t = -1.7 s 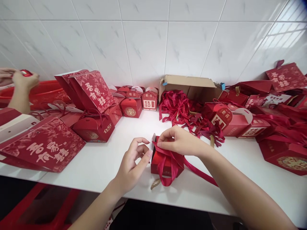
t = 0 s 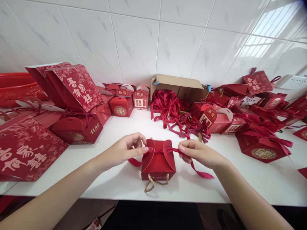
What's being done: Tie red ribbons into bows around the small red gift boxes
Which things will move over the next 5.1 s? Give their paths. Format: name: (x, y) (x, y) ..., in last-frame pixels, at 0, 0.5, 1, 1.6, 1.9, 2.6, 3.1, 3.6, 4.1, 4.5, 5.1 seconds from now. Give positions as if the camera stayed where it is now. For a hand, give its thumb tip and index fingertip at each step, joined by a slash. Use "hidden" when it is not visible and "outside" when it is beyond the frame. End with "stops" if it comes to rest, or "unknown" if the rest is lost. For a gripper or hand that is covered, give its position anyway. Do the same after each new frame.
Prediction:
red satin ribbon: (161, 150) (162, 148) (163, 151) (162, 150) (160, 149) (163, 150) (164, 153) (163, 155) (169, 116) (163, 126) (161, 146)
left hand: (149, 147)/(145, 148) (141, 147)/(144, 146) (136, 166)/(131, 171) (129, 148)/(131, 138) (122, 148)/(126, 141) (114, 130)/(116, 132) (132, 112)/(137, 110) (156, 76)/(164, 84) (184, 108)/(167, 70) (164, 109)/(159, 103) (116, 135)/(119, 127)
right hand: (179, 147)/(182, 159) (179, 148)/(184, 158) (181, 155)/(182, 153) (189, 153)/(179, 153) (189, 151)/(184, 149) (205, 134)/(194, 130) (206, 110)/(200, 111) (208, 84)/(191, 96) (182, 114)/(173, 107) (181, 122)/(165, 125) (216, 144)/(213, 146)

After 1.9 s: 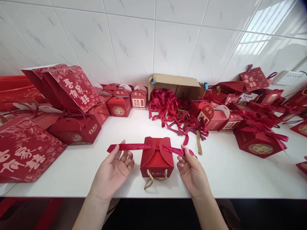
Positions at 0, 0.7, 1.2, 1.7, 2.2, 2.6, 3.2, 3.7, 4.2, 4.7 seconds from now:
red satin ribbon: (157, 147) (159, 147) (159, 149) (156, 151) (161, 113) (156, 122) (158, 143) (158, 150) (157, 151) (159, 152)
left hand: (121, 147)/(124, 140) (111, 129)/(113, 131) (126, 110)/(131, 108) (145, 73)/(155, 81) (175, 104)/(159, 67) (157, 106)/(152, 100) (113, 133)/(116, 126) (142, 149)/(140, 146) (146, 144)/(138, 155) (145, 150)/(130, 155)
right hand: (187, 148)/(182, 146) (201, 130)/(190, 127) (199, 106)/(194, 107) (197, 79)/(183, 92) (173, 109)/(164, 103) (174, 118)/(158, 122) (212, 140)/(209, 143) (177, 145)/(178, 154) (171, 153)/(178, 163) (178, 145)/(178, 162)

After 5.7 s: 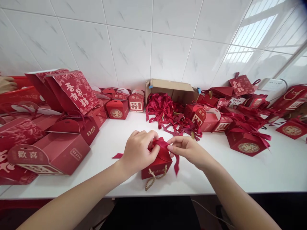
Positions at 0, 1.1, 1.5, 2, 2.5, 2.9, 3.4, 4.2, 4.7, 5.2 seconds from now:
small red gift box with gold rope handles: (156, 162) (154, 163) (151, 165) (150, 164) (151, 165) (152, 164) (151, 165) (150, 169) stops
red satin ribbon: (162, 145) (148, 146) (146, 145) (151, 142) (149, 144) (150, 145) (150, 145) (157, 154) (156, 153) (155, 158)
left hand: (154, 143)/(156, 142) (144, 147)/(140, 150) (148, 142)/(139, 154) (153, 145)/(150, 141) (147, 148)/(145, 152) (145, 149)/(150, 146) (146, 147)/(148, 144) (152, 152)/(154, 155) (148, 153)/(149, 158) (145, 153)/(146, 157)
right hand: (168, 147)/(167, 147) (152, 146)/(149, 149) (152, 148)/(149, 150) (151, 146)/(152, 157) (153, 147)/(149, 145) (153, 149)/(150, 150) (153, 147)/(151, 153) (163, 157)/(157, 153) (163, 151)/(157, 138) (162, 160)/(159, 143)

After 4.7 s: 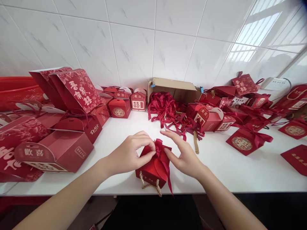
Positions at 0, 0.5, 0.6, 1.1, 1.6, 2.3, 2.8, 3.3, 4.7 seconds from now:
red satin ribbon: (160, 151) (159, 156) (160, 154) (161, 157) (160, 166) (158, 161) stops
left hand: (153, 152)/(154, 156) (150, 152)/(150, 156) (151, 152)/(151, 156) (148, 149)/(155, 142) (153, 149)/(154, 157) (146, 151)/(148, 159) (141, 150)/(143, 157) (150, 158)/(148, 159) (145, 152)/(147, 158)
right hand: (167, 150)/(161, 137) (167, 158)/(163, 142) (161, 149)/(159, 138) (167, 149)/(151, 152) (167, 165)/(149, 169) (167, 161)/(150, 168) (168, 159)/(154, 164) (167, 169)/(174, 170) (165, 156)/(158, 158)

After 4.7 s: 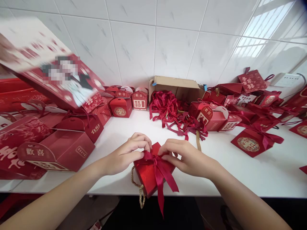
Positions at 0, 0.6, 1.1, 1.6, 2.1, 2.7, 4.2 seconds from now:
red satin ribbon: (156, 160) (158, 157) (159, 157) (159, 157) (158, 157) (158, 157) (150, 158)
left hand: (144, 153)/(146, 159) (156, 153)/(148, 162) (158, 158)/(147, 158) (159, 154)/(153, 157) (158, 157)/(153, 158) (158, 157)/(153, 158) (145, 148)/(145, 159)
right hand: (165, 157)/(158, 159) (171, 153)/(161, 155) (169, 154)/(167, 155) (169, 153)/(168, 156) (174, 152)/(185, 157) (168, 159)/(176, 163) (155, 164)/(154, 161)

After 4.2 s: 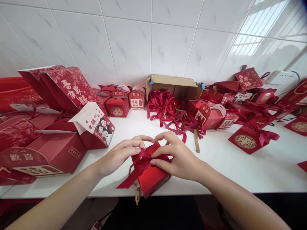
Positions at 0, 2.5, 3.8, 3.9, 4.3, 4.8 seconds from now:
dusty red gift box with rounded flaps: (44, 154) hidden (140, 162) (140, 164) (140, 167) (141, 168)
red satin ribbon: hidden hidden hidden (206, 157) (184, 171) (182, 166)
right hand: (152, 165)/(151, 162) (197, 98)/(191, 99) unknown

